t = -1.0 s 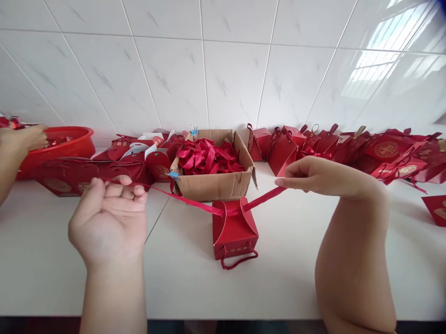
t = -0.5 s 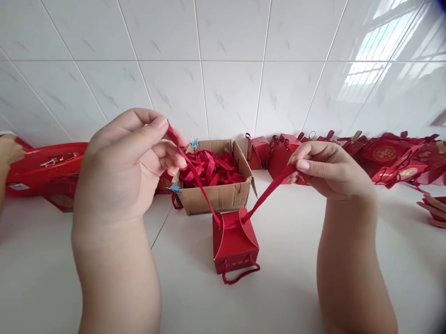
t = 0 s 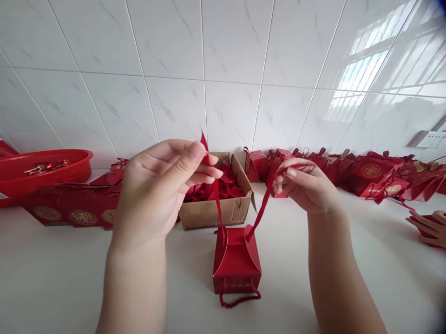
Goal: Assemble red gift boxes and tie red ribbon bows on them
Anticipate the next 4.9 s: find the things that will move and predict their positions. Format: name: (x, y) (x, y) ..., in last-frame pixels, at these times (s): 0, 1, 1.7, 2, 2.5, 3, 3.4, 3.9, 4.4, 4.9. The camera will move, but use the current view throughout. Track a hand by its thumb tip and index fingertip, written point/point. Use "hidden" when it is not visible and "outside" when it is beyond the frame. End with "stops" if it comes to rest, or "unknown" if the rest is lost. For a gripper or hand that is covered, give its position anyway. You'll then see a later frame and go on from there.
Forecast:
small red gift box with cord handle: (237, 262) (239, 267) (246, 253) (241, 250) (239, 250) (239, 252) (238, 256) (246, 254) stops
red satin ribbon: (236, 233) (238, 240) (244, 230) (240, 230) (240, 232) (250, 193) (248, 185) (254, 187) (248, 199) (246, 204)
left hand: (203, 147)/(205, 154) (224, 159)/(223, 146) (230, 164)/(229, 136) (229, 160)/(230, 150) (232, 160)/(233, 150) (255, 170)/(245, 162) (256, 172)/(244, 165) (261, 177)/(248, 177) (250, 188)/(240, 205) (244, 197)/(243, 211)
right hand: (287, 172)/(284, 170) (279, 155)/(282, 148) (283, 157)/(288, 150) (288, 157)/(293, 150) (292, 155)/(296, 150) (272, 162)/(273, 166) (258, 176)/(254, 179) (261, 169)/(249, 173) (257, 201)/(252, 207) (256, 196)/(247, 200)

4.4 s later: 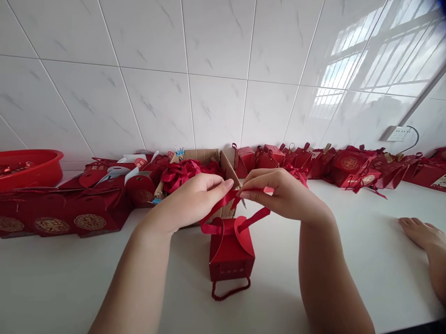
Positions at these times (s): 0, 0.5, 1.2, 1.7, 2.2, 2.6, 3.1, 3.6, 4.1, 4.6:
red satin ribbon: (233, 195) (232, 200) (238, 197) (238, 193) (235, 185) (233, 198) (232, 229) (233, 236) stops
left hand: (235, 184)/(226, 202) (229, 193)/(229, 207) (232, 194)/(234, 187) (237, 192)/(236, 195) (220, 190)/(211, 196) (187, 196)/(180, 200) (165, 213)/(160, 219) (182, 217)/(174, 229) (216, 240)/(212, 236) (221, 236)/(212, 241)
right hand: (243, 196)/(237, 203) (242, 191)/(232, 197) (242, 189)/(233, 195) (244, 188)/(233, 192) (251, 176)/(248, 183) (272, 192)/(272, 201) (295, 228)/(296, 239) (302, 239)/(304, 253) (299, 239)/(302, 253) (298, 244)/(300, 257)

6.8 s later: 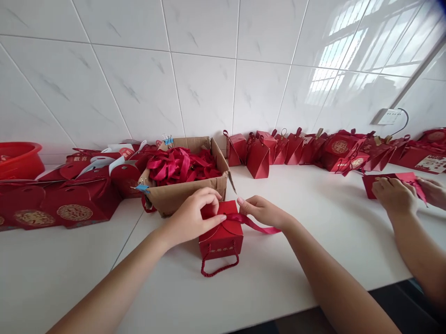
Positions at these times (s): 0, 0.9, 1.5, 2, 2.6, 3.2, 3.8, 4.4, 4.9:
small red gift box with cord handle: (221, 231) (228, 235) (229, 237) (229, 235) (228, 236) (230, 239) (233, 239) (235, 239) (237, 242)
red satin ribbon: (234, 217) (234, 203) (235, 209) (228, 214) stops
left hand: (226, 214)/(213, 215) (232, 219)/(218, 222) (235, 197)/(234, 201) (214, 212)/(206, 227) (214, 212)/(202, 230) (212, 226)/(206, 230) (208, 222)/(192, 239) (210, 231)/(207, 225) (219, 220)/(207, 238)
right hand: (235, 200)/(247, 220) (244, 202)/(235, 197) (232, 207)/(228, 206) (235, 212)/(232, 219) (234, 216)/(235, 225) (228, 212)/(230, 223) (230, 208)/(233, 218) stops

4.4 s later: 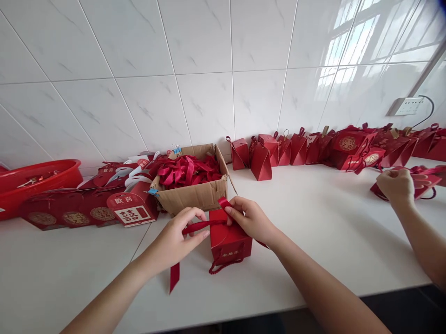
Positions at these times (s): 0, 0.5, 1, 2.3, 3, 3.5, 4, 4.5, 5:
red satin ribbon: (222, 218) (222, 215) (220, 213) (226, 205) (226, 208) (223, 213) stops
left hand: (208, 228)/(206, 224) (214, 218)/(204, 234) (222, 208)/(216, 225) (226, 198)/(231, 192) (220, 206)/(221, 208) (223, 214)/(221, 213) (222, 215)/(220, 215) (223, 219)/(223, 216) (219, 217)/(222, 215)
right hand: (227, 209)/(229, 217) (227, 209)/(229, 218) (225, 216)/(218, 222) (225, 214)/(233, 227) (226, 207)/(227, 216) (226, 210)/(240, 205) (225, 225)/(219, 215) (234, 221)/(221, 216) (227, 218)/(226, 213)

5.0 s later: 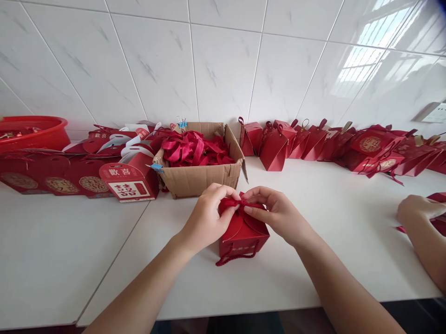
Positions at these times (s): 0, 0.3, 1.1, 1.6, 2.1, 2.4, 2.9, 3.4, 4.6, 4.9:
small red gift box with cord handle: (242, 232) (241, 231) (242, 232) (242, 229) (232, 231) stops
red satin ribbon: (240, 204) (239, 202) (237, 200) (241, 205) (237, 208) (237, 209) (232, 209) (235, 215) (236, 221) (237, 222)
left hand: (232, 204)/(238, 202) (233, 202)/(236, 194) (236, 208)/(238, 212) (233, 208)/(232, 212) (228, 203)/(227, 207) (229, 204)/(228, 208) (223, 204)/(225, 204) (220, 206)/(231, 207) (220, 214)/(222, 219) (231, 211)/(220, 216)
right hand: (245, 207)/(242, 201) (242, 208)/(242, 201) (242, 205)/(244, 199) (254, 200)/(246, 187) (252, 199)/(250, 202) (262, 209)/(261, 207) (234, 201)/(230, 198) (253, 206)/(228, 224) (253, 212)/(230, 234) (253, 213)/(230, 234)

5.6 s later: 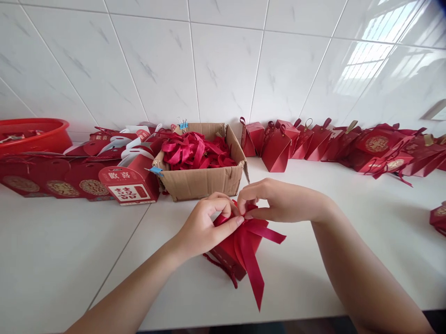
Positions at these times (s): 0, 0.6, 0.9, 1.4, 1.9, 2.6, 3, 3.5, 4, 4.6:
left hand: (240, 216)/(220, 223) (243, 224)/(218, 226) (241, 215)/(218, 223) (242, 222)/(217, 225) (247, 224)/(218, 227) (248, 226)/(231, 230) (248, 225)/(229, 231) (248, 225)/(232, 229) (243, 219)/(217, 225) (248, 223)/(222, 228)
right hand: (250, 216)/(244, 223) (258, 204)/(256, 208) (254, 204)/(253, 207) (252, 200)/(252, 201) (282, 268)/(284, 226) (253, 278)/(242, 283) (257, 292)/(240, 301) (274, 220)/(268, 204) (242, 207)/(244, 209) (247, 199)/(248, 198)

